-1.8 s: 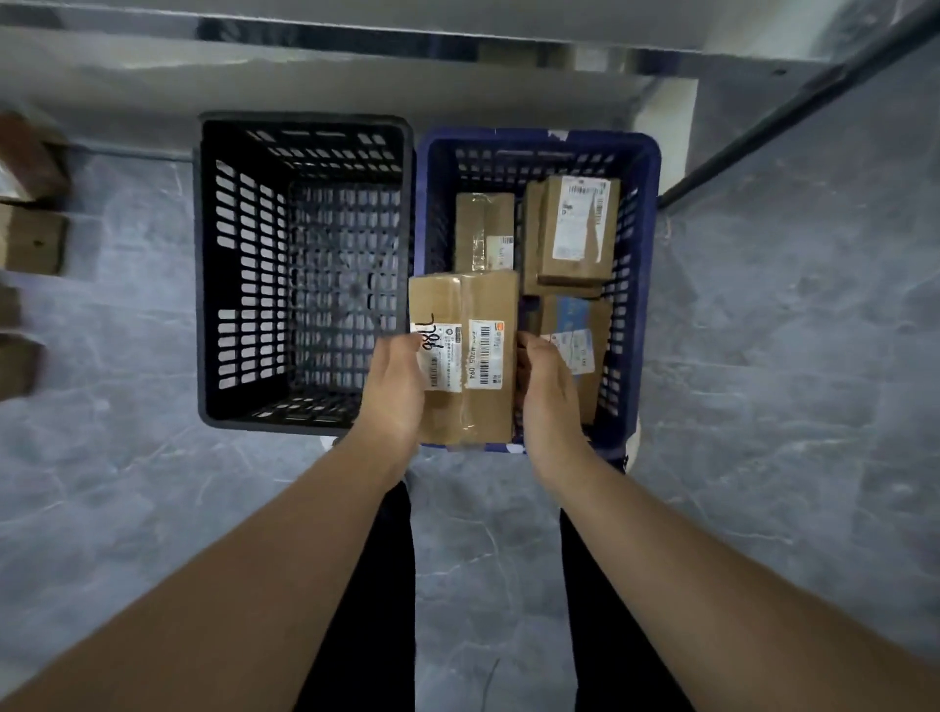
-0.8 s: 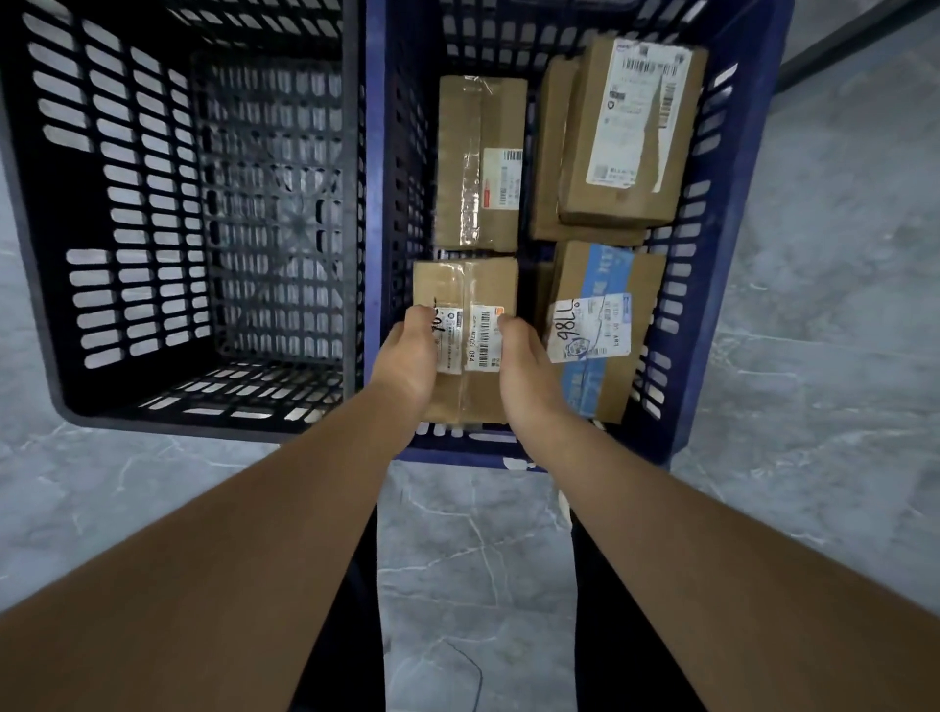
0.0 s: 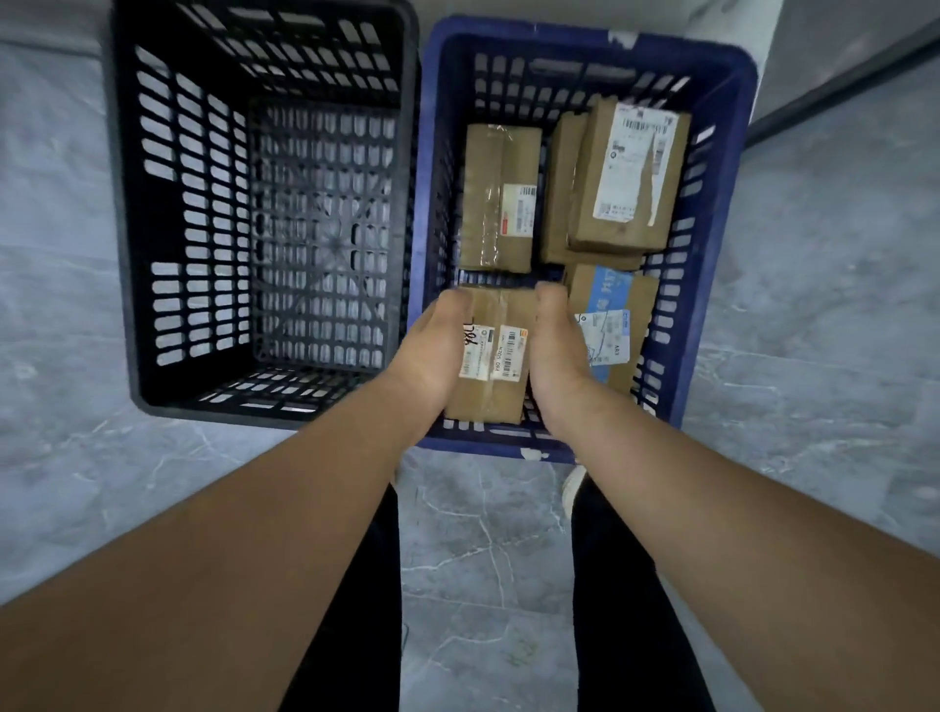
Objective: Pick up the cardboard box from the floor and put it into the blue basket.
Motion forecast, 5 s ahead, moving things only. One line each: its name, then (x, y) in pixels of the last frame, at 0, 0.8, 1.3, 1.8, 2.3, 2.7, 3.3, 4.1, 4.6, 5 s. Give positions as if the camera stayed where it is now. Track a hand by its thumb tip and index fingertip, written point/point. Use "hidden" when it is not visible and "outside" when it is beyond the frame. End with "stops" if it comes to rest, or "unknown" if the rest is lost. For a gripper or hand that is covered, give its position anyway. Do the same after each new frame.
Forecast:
cardboard box with handwritten 7786 label: (492, 354) (448, 413) (448, 413) (448, 413) hidden hidden hidden hidden hidden hidden

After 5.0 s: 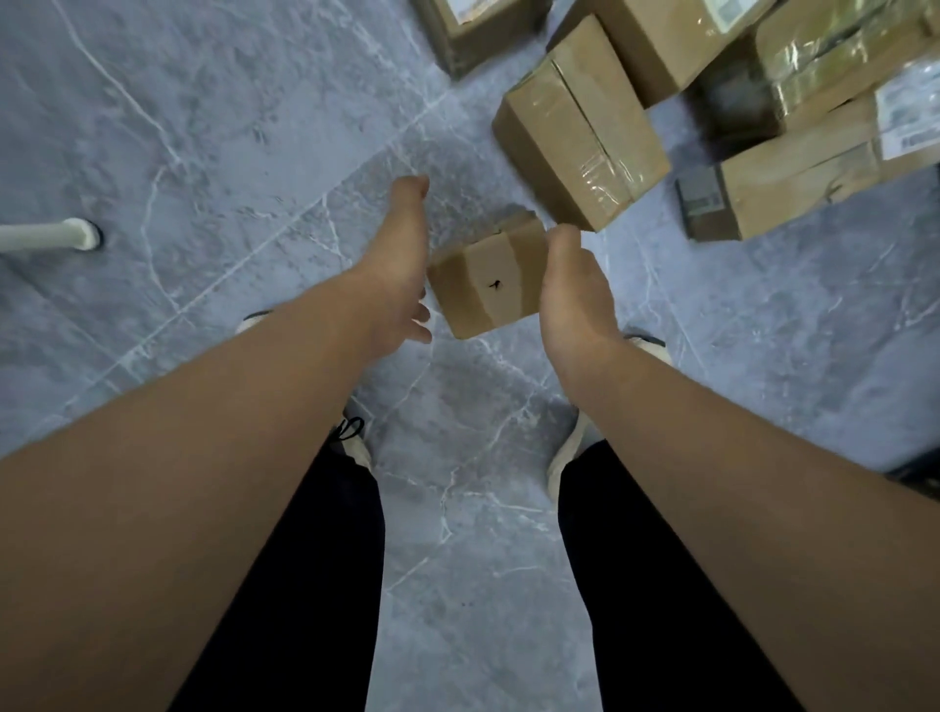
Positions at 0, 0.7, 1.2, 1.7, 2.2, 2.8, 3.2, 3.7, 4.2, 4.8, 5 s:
small cardboard box with yellow-marked label: (489, 276) (483, 240) (521, 112) hidden hidden hidden hidden hidden hidden hidden hidden
left hand: (428, 177)/(429, 229) (385, 148)/(429, 206) outside unknown
right hand: (554, 225)/(529, 260) (607, 227)/(547, 252) (758, 32)/(625, 75) unknown

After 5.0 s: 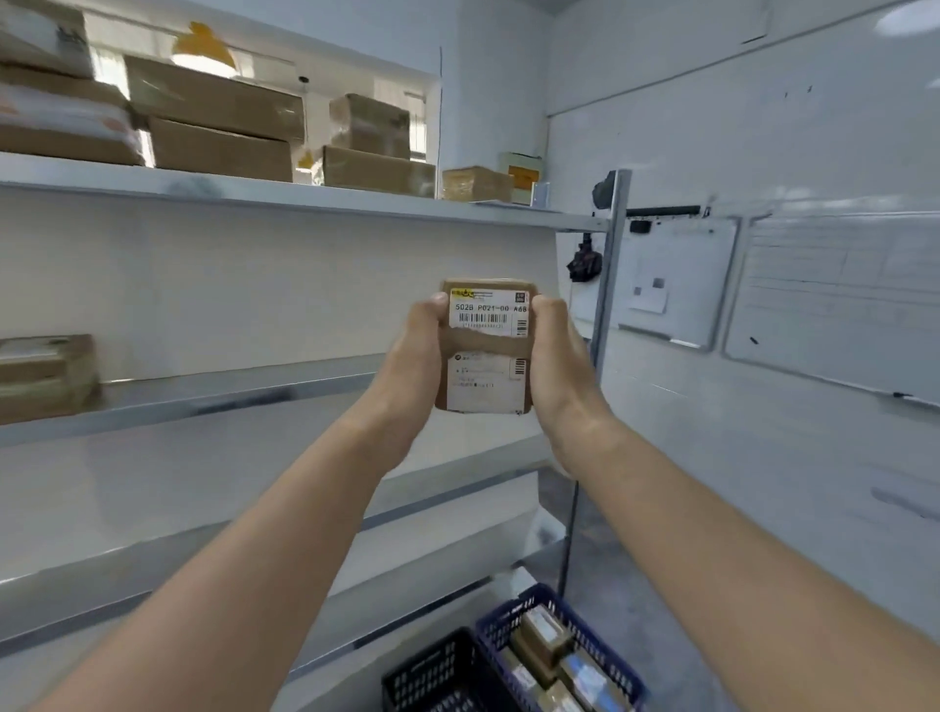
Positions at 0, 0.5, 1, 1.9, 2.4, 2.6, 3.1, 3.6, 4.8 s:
small cardboard box with yellow-marked label: (486, 346) (594, 378) (585, 396) (589, 450) (561, 503) (554, 529) (543, 589) (529, 644) (521, 659)
left hand: (429, 293)/(486, 316) (561, 336)/(603, 350) (561, 368)/(587, 375) (574, 426)/(584, 432) (540, 481)/(551, 484) (534, 505)/(544, 509) (532, 575)/(544, 572) (522, 616)/(524, 632) (509, 644)/(525, 630)
right hand: (540, 295)/(493, 303) (633, 344)/(597, 346) (611, 370)/(591, 376) (603, 425)/(589, 436) (570, 474)/(562, 484) (560, 501)/(559, 511) (548, 560)/(551, 577) (538, 623)/(536, 631) (523, 637)/(521, 655)

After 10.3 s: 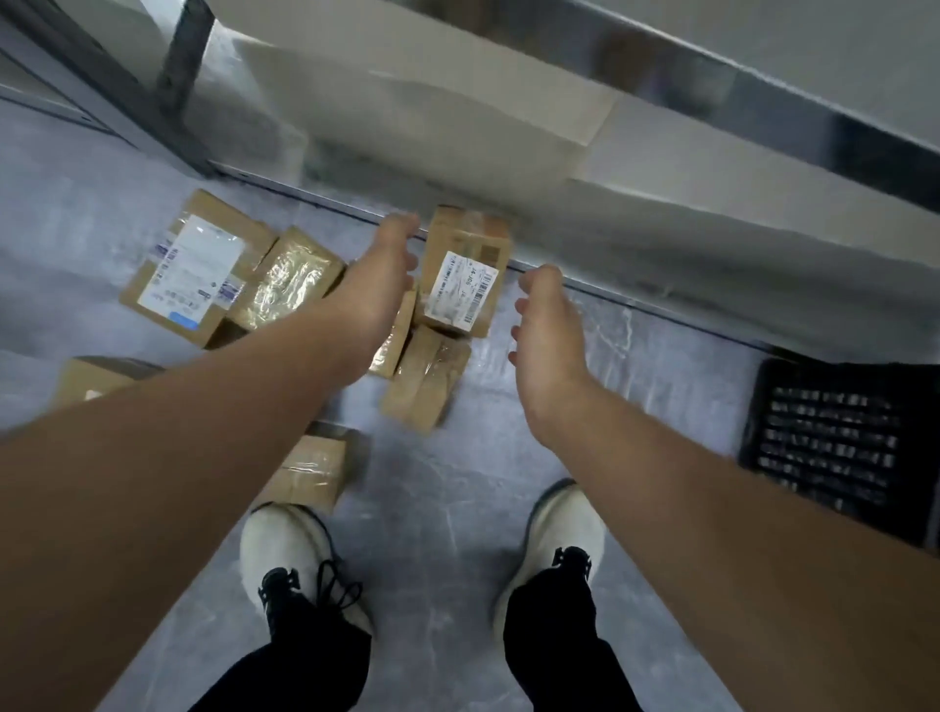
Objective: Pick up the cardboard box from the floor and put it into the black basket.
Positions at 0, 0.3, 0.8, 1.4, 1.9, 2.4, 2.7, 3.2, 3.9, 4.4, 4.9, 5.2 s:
taped cardboard box with barcode label: (463, 273) (463, 273) (490, 278) (857, 198) hidden hidden hidden hidden hidden hidden hidden hidden
left hand: (414, 216)/(432, 256) (415, 217)/(441, 250) (442, 195)/(493, 239) unknown
right hand: (533, 285)/(507, 304) (511, 273)/(485, 293) (569, 244)/(513, 257) unknown

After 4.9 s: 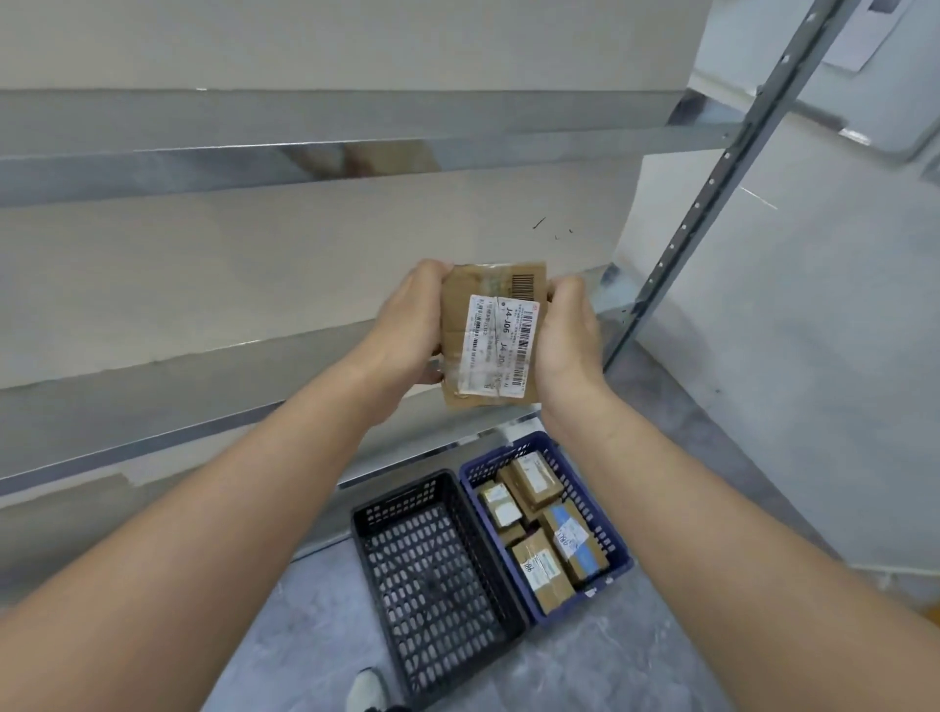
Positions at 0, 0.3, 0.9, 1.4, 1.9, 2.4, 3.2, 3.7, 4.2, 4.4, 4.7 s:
taped cardboard box with barcode label: (493, 335) (501, 362) (467, 450) (453, 493) (445, 512) (436, 528) (440, 531) stops
left hand: (436, 264)/(471, 284) (457, 314)/(488, 325) (446, 440)/(461, 448) (434, 482)/(458, 486) (430, 506)/(449, 510) (428, 521)/(439, 527) (428, 523)/(442, 528) (437, 491)/(442, 496) (439, 472)/(447, 474) (431, 464)/(440, 462) (412, 457)/(424, 447)
right hand: (566, 291)/(528, 306) (542, 327)/(528, 340) (494, 422)/(479, 439) (471, 471)/(457, 481) (460, 495)/(453, 512) (444, 517)/(444, 523) (444, 512)/(445, 520) (453, 494)/(452, 504) (468, 471)/(461, 487) (471, 461)/(458, 470) (481, 444)/(462, 464)

